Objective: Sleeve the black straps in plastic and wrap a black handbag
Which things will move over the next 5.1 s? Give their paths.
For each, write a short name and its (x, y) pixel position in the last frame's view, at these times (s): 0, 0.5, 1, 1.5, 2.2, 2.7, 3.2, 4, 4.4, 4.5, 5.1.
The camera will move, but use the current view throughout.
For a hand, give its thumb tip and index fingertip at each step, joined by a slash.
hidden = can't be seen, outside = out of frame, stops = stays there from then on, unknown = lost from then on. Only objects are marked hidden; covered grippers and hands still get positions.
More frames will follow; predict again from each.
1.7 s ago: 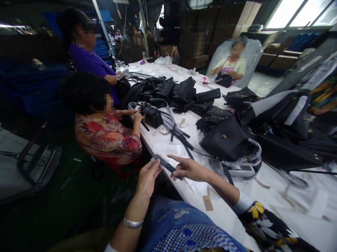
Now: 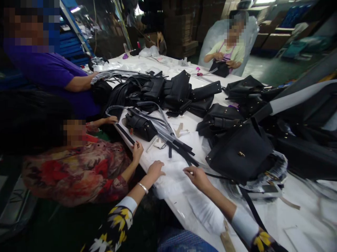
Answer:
black strap: (256, 215) (256, 215) (272, 242) outside outside outside outside outside outside outside outside
clear plastic sleeve: hidden (163, 182) (161, 183) (163, 194) (173, 241) (166, 237) (167, 231) (170, 234) (173, 245) (165, 243) (138, 229)
left hand: (165, 173)/(167, 167) (161, 171)/(163, 171) (160, 179)/(159, 181) (164, 193)/(165, 191) outside/(189, 245) outside/(173, 244) (171, 239)/(172, 233) (177, 245)/(178, 239) outside outside outside/(166, 251)
right hand: (186, 172)/(183, 171) (200, 183)/(196, 181) (247, 201)/(249, 197) (236, 240)/(227, 230) outside outside outside outside outside outside outside/(190, 250)

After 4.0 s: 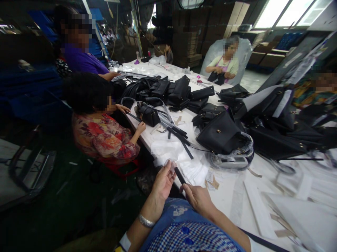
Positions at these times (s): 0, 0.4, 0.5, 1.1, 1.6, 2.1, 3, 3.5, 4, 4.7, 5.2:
black strap: (182, 180) (179, 173) (176, 173) (170, 176) (159, 158) (155, 167) (149, 154) (177, 150) (187, 118) (159, 131) (130, 177)
clear plastic sleeve: (166, 163) (168, 164) (164, 161) (150, 149) (147, 158) (151, 156) (148, 156) (173, 151) (184, 118) (154, 125) (118, 154)
left hand: (170, 162)/(171, 162) (179, 168)/(181, 169) (170, 162)/(172, 162) (163, 160)/(164, 159) (161, 163)/(164, 162) (154, 162)/(157, 160) (139, 154)/(142, 160) (143, 129)/(144, 128) (161, 101)/(159, 101) (138, 124)/(140, 122) (97, 161)/(99, 154)
right hand: (184, 185)/(181, 194) (183, 177)/(179, 193) (182, 181)/(178, 188) (176, 185)/(177, 162) (167, 178)/(170, 154) (159, 182)/(160, 156) (151, 156)/(144, 150) (204, 159)/(196, 161) (199, 129)/(200, 138) (166, 145)/(165, 137) (137, 187)/(137, 197)

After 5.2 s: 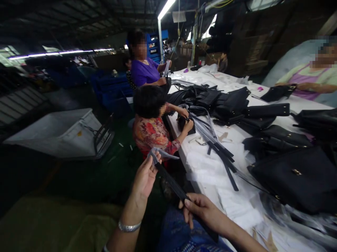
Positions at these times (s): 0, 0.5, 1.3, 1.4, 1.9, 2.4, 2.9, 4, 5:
black strap: (171, 182) (169, 190) (204, 185) (209, 192) (220, 150) (210, 141) (203, 136) stops
clear plastic sleeve: (161, 154) (145, 170) (201, 181) (207, 190) (220, 149) (207, 136) (204, 134) stops
left hand: (153, 158)/(155, 152) (138, 172)/(140, 166) (203, 187)/(214, 195) (197, 167)/(211, 175) (216, 106)/(216, 103) (209, 135)/(208, 133) (201, 174)/(202, 172) (202, 113)/(201, 112) (201, 115)/(200, 116)
right hand: (184, 199)/(180, 208) (178, 210)/(172, 205) (219, 188)/(214, 198) (236, 198)/(233, 213) (259, 180)/(256, 191) (233, 152)/(229, 149) (234, 204)/(229, 198) (211, 146)/(213, 140) (211, 146)/(212, 140)

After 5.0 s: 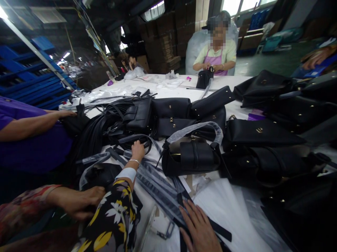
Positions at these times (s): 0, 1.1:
right hand: (184, 227)/(179, 208) outside/(221, 242)

